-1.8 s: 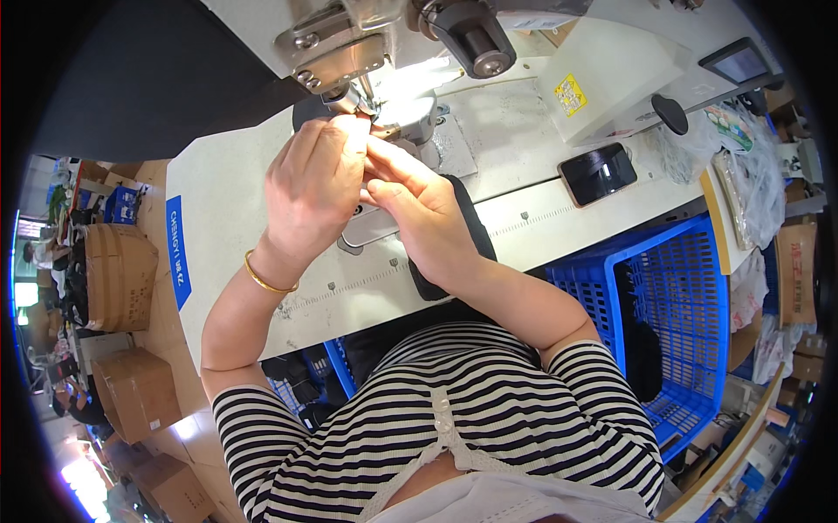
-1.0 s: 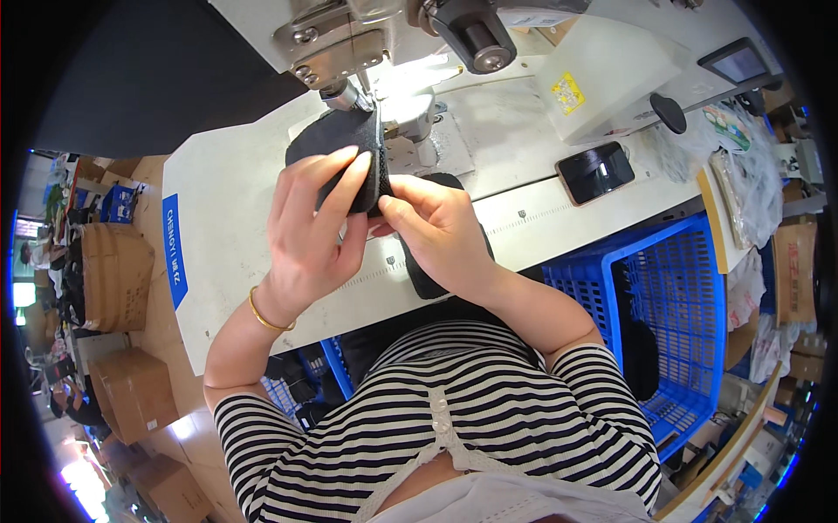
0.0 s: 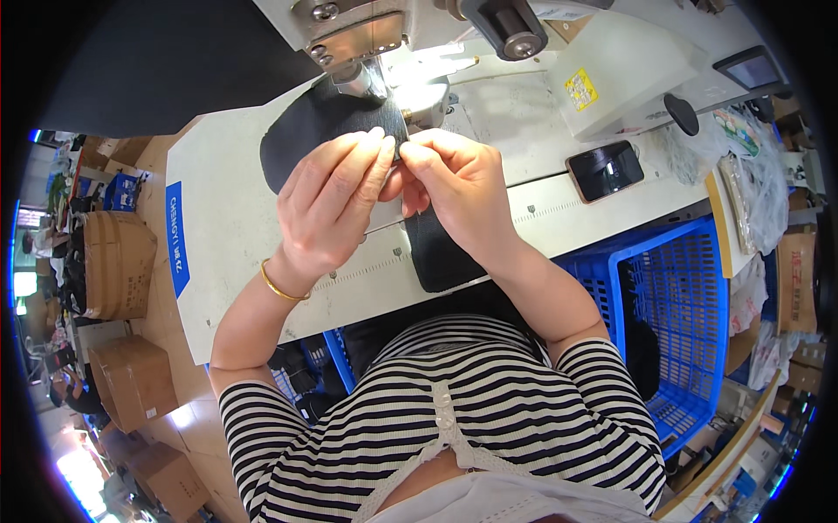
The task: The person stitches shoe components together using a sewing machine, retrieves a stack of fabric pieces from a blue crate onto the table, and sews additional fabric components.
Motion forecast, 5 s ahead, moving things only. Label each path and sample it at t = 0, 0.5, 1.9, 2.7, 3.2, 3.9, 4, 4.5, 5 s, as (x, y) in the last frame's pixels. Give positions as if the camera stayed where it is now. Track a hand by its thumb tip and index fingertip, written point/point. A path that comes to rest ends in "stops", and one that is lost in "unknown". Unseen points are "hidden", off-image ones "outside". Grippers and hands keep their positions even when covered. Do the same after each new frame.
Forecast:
black layered shoe tongue: (327, 133) (304, 120) (343, 140) (348, 140) hidden hidden hidden hidden hidden
left hand: (375, 176)/(381, 144) (359, 140)/(366, 110) (369, 186)/(387, 146) (336, 151)/(308, 105) (348, 32)/(336, 22) (294, 394)/(290, 413) (315, 386)/(313, 405) (352, 391)/(354, 422) (356, 384)/(341, 390)
right hand: (407, 148)/(393, 172) (400, 150)/(384, 162) (393, 171)/(388, 188) (408, 166)/(381, 172) (439, 281)/(394, 271) (277, 467)/(283, 475) (263, 461)/(268, 469) (269, 371)/(283, 379) (326, 379)/(322, 369)

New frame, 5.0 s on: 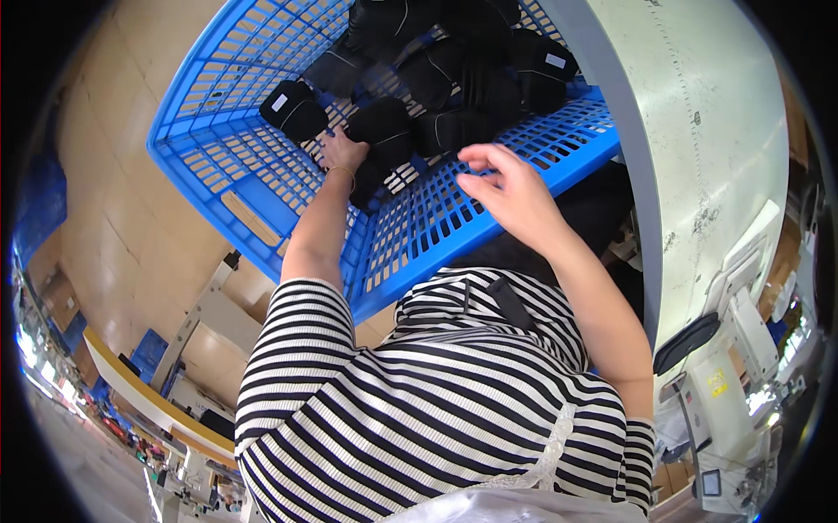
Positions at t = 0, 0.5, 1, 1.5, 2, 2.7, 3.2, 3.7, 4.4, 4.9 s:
tied bundle of black fabric pieces: (361, 177) (382, 150) (348, 126) (676, 5) (738, 48) hidden hidden hidden hidden hidden
tied bundle of black fabric pieces: (384, 129) (438, 134) (445, 109) (777, 138) (776, 111) stops
tied bundle of black fabric pieces: hidden hidden hidden (513, 94) (513, 94) (496, 88) (508, 228) (792, 208) (783, 176) (783, 176)
tied bundle of black fabric pieces: (452, 129) (452, 129) (452, 129) (452, 129) (452, 129) (452, 129) (452, 129) (434, 144) hidden hidden
left hand: (363, 145)/(339, 126) (378, 108)/(383, 107) (330, 101)/(343, 100) unknown
right hand: (465, 178)/(466, 154) (451, 125)/(476, 104) (432, 93)/(483, 59) unknown

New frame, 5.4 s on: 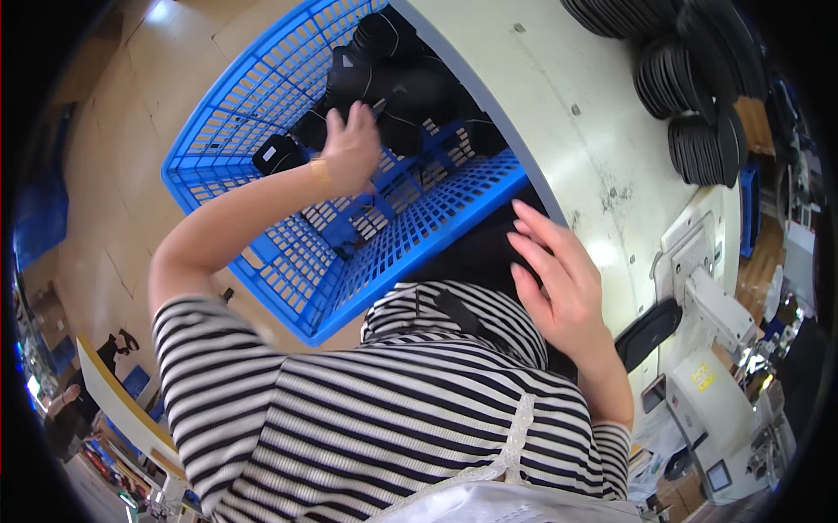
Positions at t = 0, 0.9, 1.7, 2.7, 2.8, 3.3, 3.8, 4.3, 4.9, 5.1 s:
tied bundle of black fabric pieces: (621, 16) (621, 16) (621, 16) (621, 16) (621, 16) outside outside stops
tied bundle of black fabric pieces: (676, 80) (676, 80) (676, 80) (676, 80) (676, 80) (659, 71) (710, 64) stops
tied bundle of black fabric pieces: (707, 146) (707, 146) (707, 146) (707, 146) (707, 146) (709, 140) (734, 118) (743, 137) stops
tied bundle of black fabric pieces: (720, 46) (720, 46) (720, 46) (720, 46) (720, 46) (684, 7) (717, 10) stops
stack of black lining pieces: (397, 128) (429, 175) (642, 327) (662, 293) (664, 297) (664, 297) (664, 297) (665, 292) (673, 277) (678, 283)
left hand: (385, 191)/(373, 167) (397, 212)/(423, 144) (651, 300)/(632, 296) (668, 269)/(642, 219) (683, 231)/(654, 184) outside outside (676, 282)/(647, 264) (621, 317)/(693, 216) (613, 310)/(704, 239)
right hand: (520, 268)/(520, 243) (472, 281)/(533, 194) (613, 372)/(642, 351) (675, 452)/(671, 453) (656, 433)/(658, 422) (711, 136)/(708, 147) (724, 140)/(729, 135) (643, 326)/(672, 305) (607, 298)/(688, 280) (616, 299)/(693, 282)

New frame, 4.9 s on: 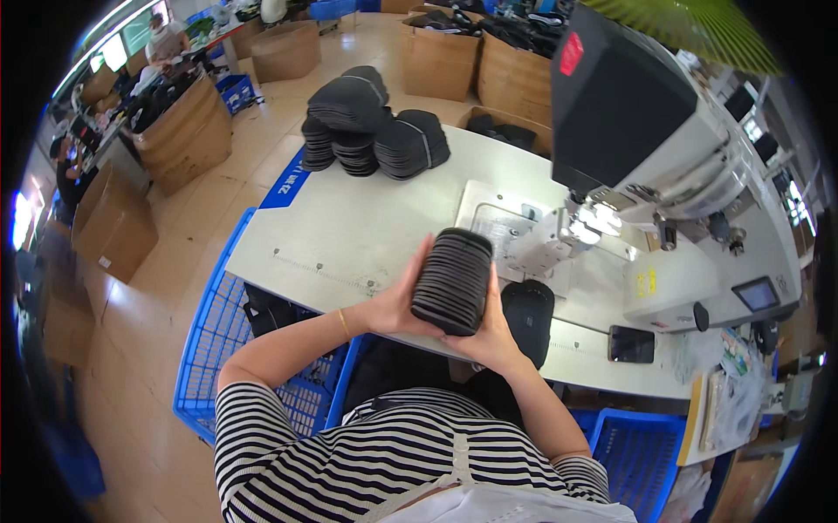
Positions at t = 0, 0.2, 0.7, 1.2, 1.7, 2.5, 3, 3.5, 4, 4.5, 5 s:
stack of black lining pieces: (453, 280) (462, 277) (476, 301) (420, 274) (394, 248) (381, 216) (401, 266) (479, 308) (483, 299) (484, 294) (517, 296)
stack of black mesh pieces: hidden hidden hidden (621, 504) (572, 515) (570, 521) (608, 521) (547, 330) (539, 310) (549, 306) (555, 326)
left hand: (441, 339)/(428, 235) (447, 340)/(441, 237) (479, 296)/(455, 270) (409, 219)/(405, 219) (412, 212)/(402, 206) (411, 188)/(403, 186) (379, 229)/(384, 230) (465, 273)/(471, 274) (489, 301)/(469, 245) (480, 298)/(476, 241) (486, 255)/(485, 232)
right hand: (443, 337)/(495, 262) (448, 331)/(499, 258) (511, 367)/(516, 335) (612, 443)/(628, 438) (574, 504)/outside (560, 512)/outside (608, 521)/outside (554, 332)/(550, 318) (542, 321)/(566, 300) (550, 323)/(578, 307) (645, 329)/(659, 324)

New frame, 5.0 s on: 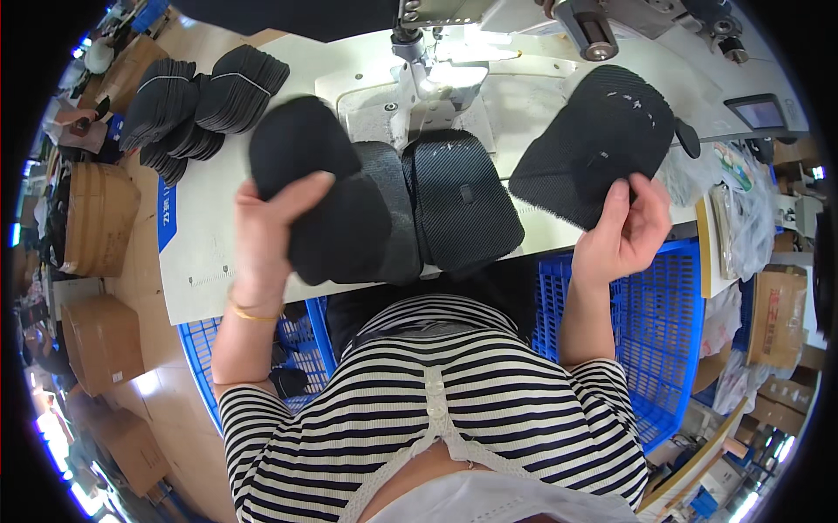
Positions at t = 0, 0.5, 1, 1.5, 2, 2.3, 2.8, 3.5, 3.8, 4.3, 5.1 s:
black tongue lining piece: (321, 192) (368, 174) (347, 152) (370, 93) (376, 87) (385, 83) (384, 89) (368, 66) (366, 59) (367, 64) (378, 105)
black mesh tongue piece: (596, 148) (435, 137) (410, 151) (434, 98) (430, 98) (433, 98) (431, 98) hidden hidden hidden (423, 135)
left hand: (337, 175)/(326, 144) (375, 164)/(377, 142) (336, 140)/(329, 118) (373, 62)/(363, 50) (373, 52)/(376, 53) (395, 126)/(393, 90) (383, 152)/(407, 116) (390, 118)/(417, 84) (391, 111)/(416, 80) (395, 105)/(411, 80) (381, 152)/(407, 120)
right hand: (613, 180)/(632, 170) (469, 169)/(442, 150) (434, 203)/(439, 191) (445, 130)/(430, 135) (436, 125)/(420, 138) (431, 133)/(412, 128) (419, 170)/(399, 120) (403, 145)/(394, 87) (399, 140)/(394, 83) (402, 139)/(398, 83) (419, 158)/(398, 154)

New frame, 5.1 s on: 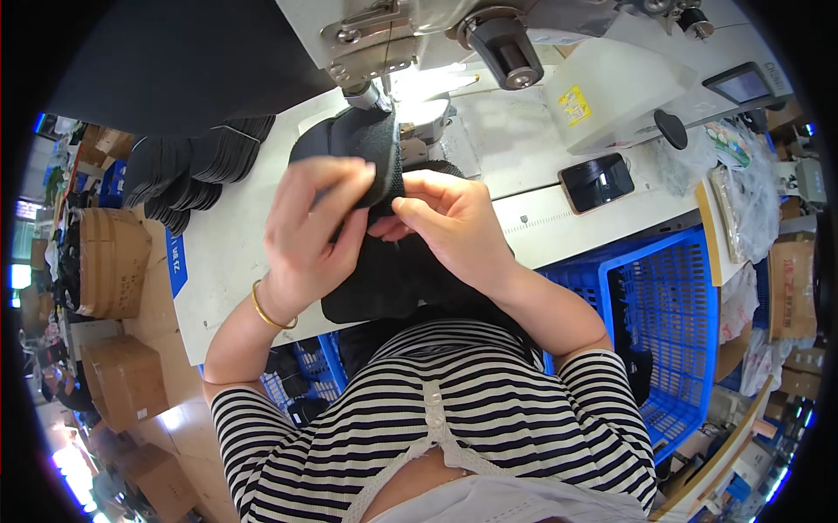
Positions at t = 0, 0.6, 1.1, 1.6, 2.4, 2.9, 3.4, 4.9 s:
black tongue lining piece: (347, 154) (347, 164) (321, 138) (299, 134) (339, 146) (335, 140) (357, 159) hidden
black mesh tongue piece: (394, 177) (406, 167) hidden hidden (385, 149) (391, 155) (397, 162) hidden
left hand: (358, 199)/(374, 167) (371, 224)/(387, 199) (379, 171)/(382, 145) (362, 148)/(371, 118) (362, 179)/(379, 153) (377, 188)/(389, 150) (383, 175)/(372, 135) (322, 219)/(320, 196)
right hand: (394, 200)/(374, 198) (405, 201)/(397, 220) (404, 147)/(390, 164) (410, 162)/(394, 165) (380, 178)/(371, 195) (405, 166)/(392, 182) (407, 152)/(388, 165) (482, 195)/(498, 177)

